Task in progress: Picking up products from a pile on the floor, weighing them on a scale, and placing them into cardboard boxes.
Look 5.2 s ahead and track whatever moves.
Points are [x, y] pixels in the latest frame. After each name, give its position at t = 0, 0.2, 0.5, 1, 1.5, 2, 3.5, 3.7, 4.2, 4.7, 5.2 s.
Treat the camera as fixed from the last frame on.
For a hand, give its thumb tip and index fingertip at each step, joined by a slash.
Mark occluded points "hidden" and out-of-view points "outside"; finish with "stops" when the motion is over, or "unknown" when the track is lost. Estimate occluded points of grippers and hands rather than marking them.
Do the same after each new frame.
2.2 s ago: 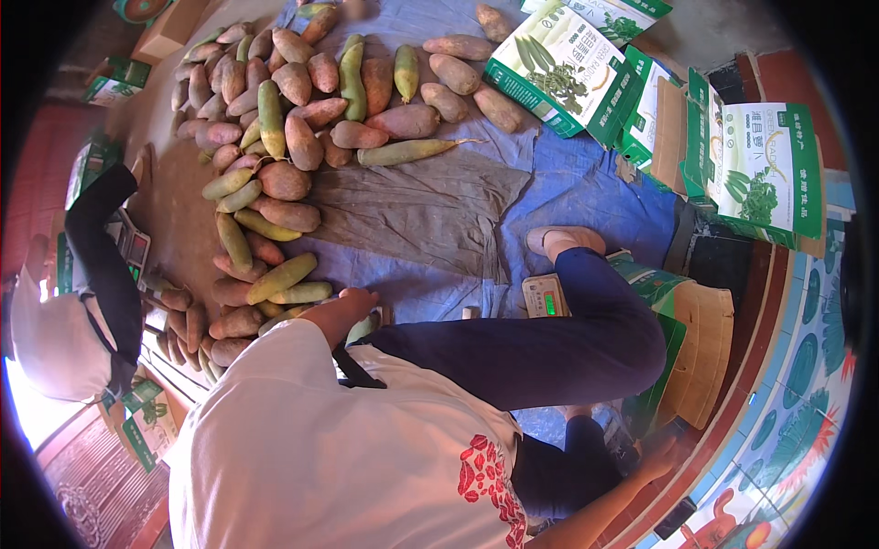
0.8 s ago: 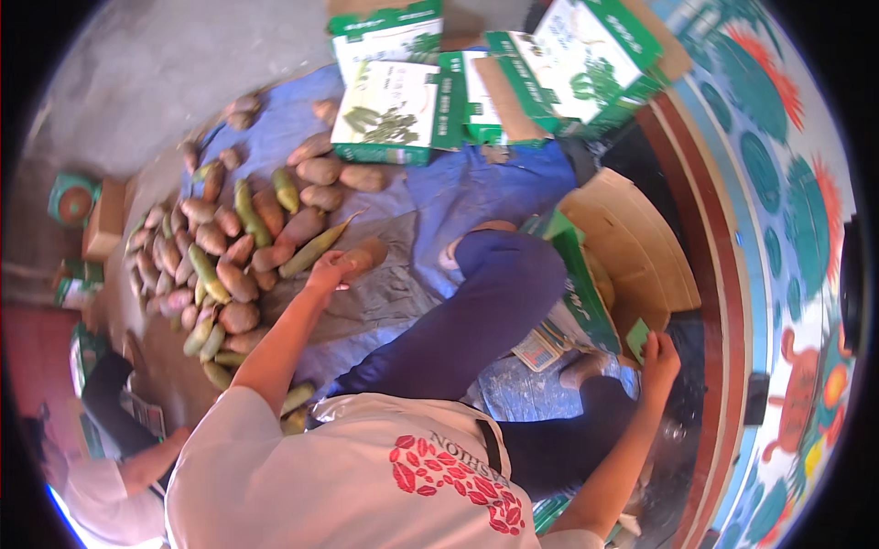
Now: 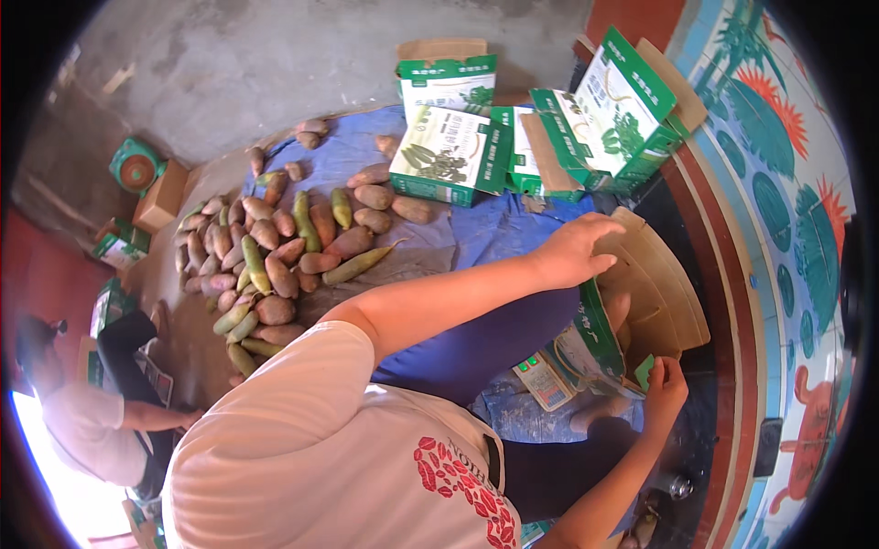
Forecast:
plump green radish: [288, 388] [288, 388] [288, 388] [288, 388] [288, 388] [288, 388] [305, 377] [332, 352] [350, 289] stops
left hand: [607, 255]/[618, 226] [500, 251]/[503, 233] [347, 313]/[344, 312] [322, 357]/[320, 360] [339, 396]/[337, 394] [353, 419]/[354, 402] [320, 385]/[314, 389] [336, 363]/[331, 360] [333, 374]/[328, 366] [335, 418]/[341, 396] [336, 414]/[343, 399]

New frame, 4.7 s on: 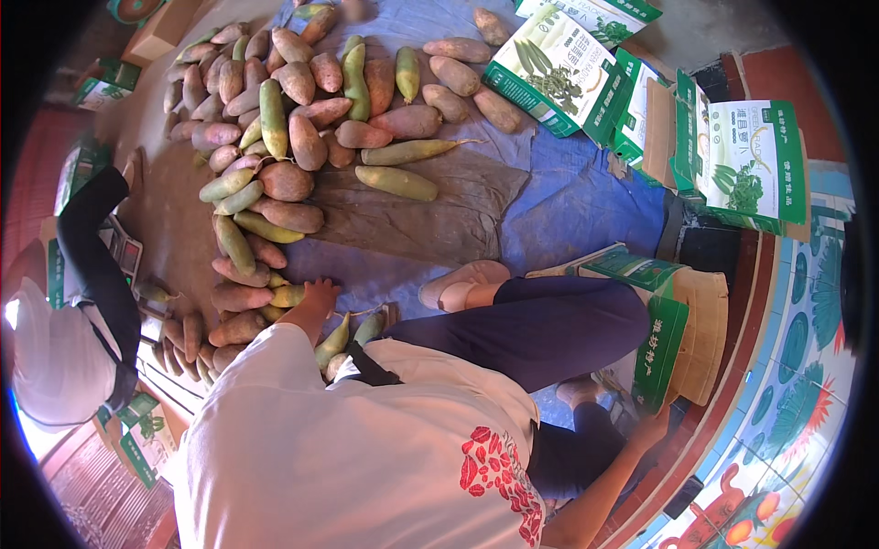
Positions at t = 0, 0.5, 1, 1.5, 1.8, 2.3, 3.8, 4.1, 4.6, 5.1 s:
green radish with thin root: [294, 295] [296, 296] [300, 281] [397, 238] [414, 227] [420, 233] hidden hidden [393, 194] hidden
green and white cardboard box: [662, 327] [662, 327] [660, 329] [657, 327] [657, 327] [659, 328] hidden [664, 339] [665, 346] [670, 348]
left hand: [329, 317]/[340, 289] [331, 311]/[341, 294] [329, 295]/[334, 279] [391, 233]/[385, 207] [406, 226]/[400, 200] [409, 245]/[411, 220] [399, 214]/[410, 183] [390, 213]/[399, 183] [374, 187]/[376, 158] [455, 170]/[470, 146]

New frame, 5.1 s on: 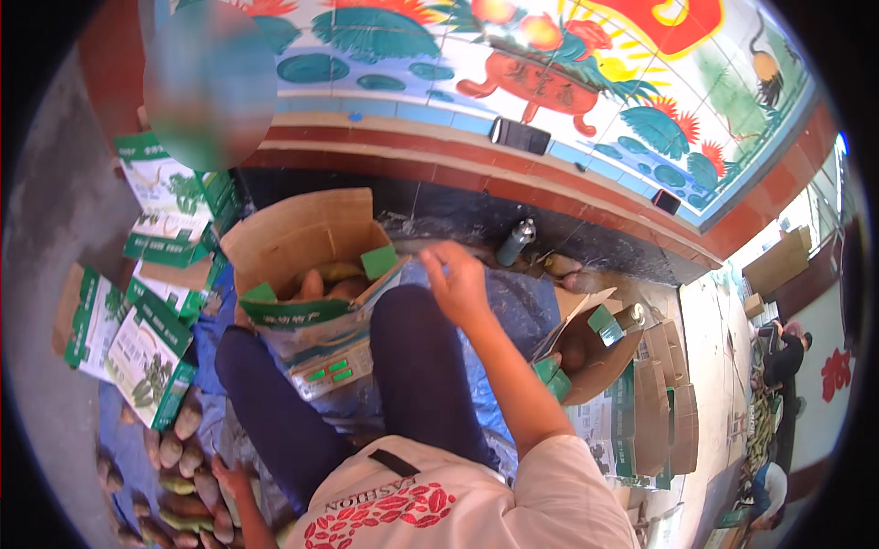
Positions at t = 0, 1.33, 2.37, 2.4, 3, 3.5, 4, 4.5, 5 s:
green and white cardboard box: [313, 274] [313, 274] [319, 277] [323, 275] [477, 263] [512, 286] [512, 286] [505, 301] [504, 321]
left hand: [237, 464]/[216, 454] [253, 330]/[240, 296] [280, 333]/[269, 327] [282, 333]/[270, 327] [417, 283]/[407, 275] [359, 282]/[359, 280] [234, 315]/[229, 298] [225, 328]/[214, 307] [223, 331]/[212, 311]
right hand: [429, 256]/[431, 255] [399, 271]/[399, 255] [351, 237]/[355, 233] [356, 238]/[361, 234] [518, 227]/[524, 226] [500, 266]/[504, 266] [406, 295]/[409, 292] [431, 319]/[434, 320] [461, 375]/[463, 372]

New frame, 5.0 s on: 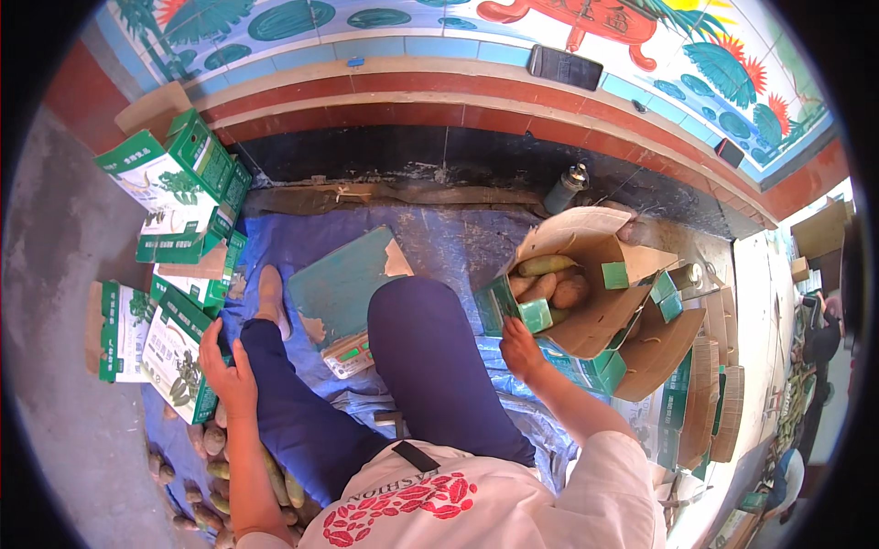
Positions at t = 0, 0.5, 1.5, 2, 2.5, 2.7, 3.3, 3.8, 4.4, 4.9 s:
green and white cardboard box: [559, 285] [562, 288] [566, 280] [561, 282] [578, 276] [577, 264] hidden hidden hidden hidden
left hand: [236, 342]/[221, 322] [250, 336]/[229, 320] [231, 349]/[215, 333] [236, 341]/[223, 325] [243, 339]/[231, 323] [241, 340]/[226, 325] [267, 320]/[243, 309] [254, 322]/[231, 309] [245, 357]/[237, 346] [238, 354]/[222, 340]
right hand: [510, 347]/[513, 342] [513, 359]/[512, 352] [500, 343]/[504, 330] [506, 339]/[506, 332] [539, 330]/[535, 327] [542, 330]/[541, 323] [530, 178]/[523, 170] [394, 200]/[390, 193] [432, 210]/[432, 206] [422, 215]/[422, 209]

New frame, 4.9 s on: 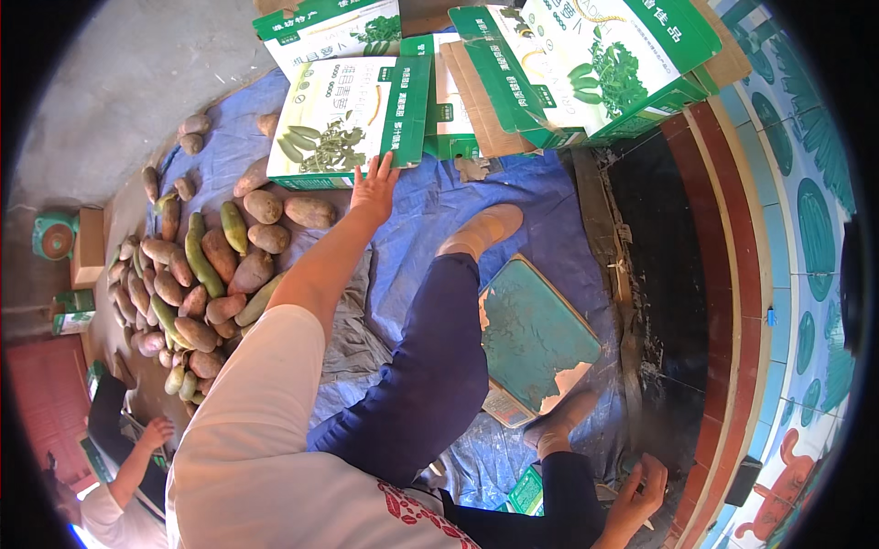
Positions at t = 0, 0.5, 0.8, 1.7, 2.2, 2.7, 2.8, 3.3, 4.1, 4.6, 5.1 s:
green and white cardboard box: [347, 119] [332, 123] [338, 128] [332, 124] [309, 103] [355, 95] [400, 76] [632, 339] [595, 362] [576, 350] [571, 351]
left hand: [389, 196]/[396, 166] [318, 169]/[287, 136] [345, 201]/[330, 169] [357, 174]/[358, 159] [238, 150]/[240, 154] [166, 110]/[191, 96] [153, 88]/[185, 66] [659, 246]/[659, 249] [552, 233]/[556, 225] [519, 204]/[518, 195] [511, 199]/[508, 186]
right hand: [645, 467]/[650, 460] [646, 473]/[656, 460] [641, 474]/[648, 463] [646, 473]/[651, 464] [641, 486]/[647, 477] [640, 486]/[648, 479] [639, 484]/[649, 477] [667, 483]/[691, 476] [643, 439]/[650, 434] [651, 445]/[654, 442] [651, 445]/[655, 440]

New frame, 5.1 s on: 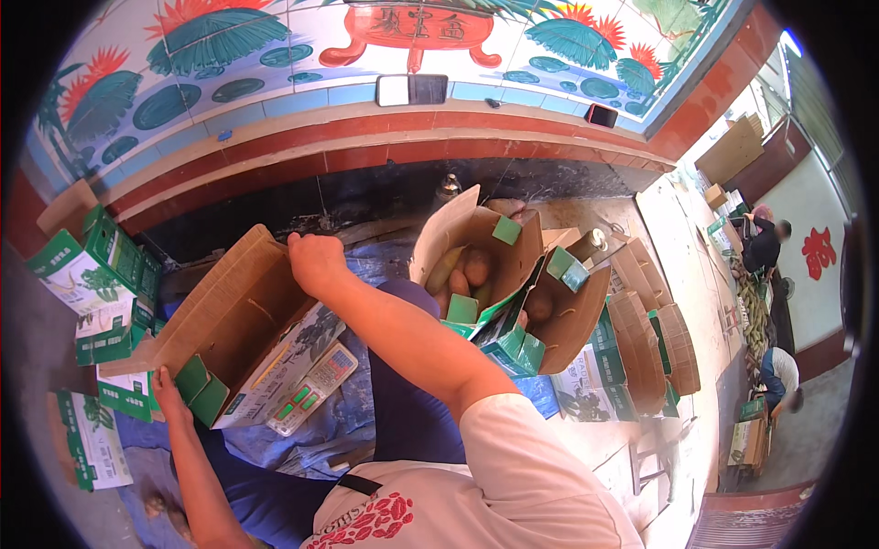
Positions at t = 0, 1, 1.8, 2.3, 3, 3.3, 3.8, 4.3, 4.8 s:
green radish with thin root: outside outside outside outside outside outside outside outside [155, 481]
green and white cardboard box: [244, 334] [248, 351] [254, 345] [259, 328] [259, 326] [256, 331] [242, 352] stops
left hand: [163, 368]/[164, 365] [293, 536]/[295, 536] [378, 541]/outside [365, 521]/[368, 526] [394, 520]/[397, 525] [356, 523]/[362, 525] outside [101, 517]/[118, 515] [111, 360]/[141, 370]
right hand: [303, 254]/[302, 249] [263, 294]/[264, 283] [277, 335]/[274, 321] [291, 327]/[288, 315] [294, 328]/[291, 316] [289, 331]/[288, 320] [274, 344]/[271, 333] [281, 349]/[272, 338] [265, 335]/[250, 311]

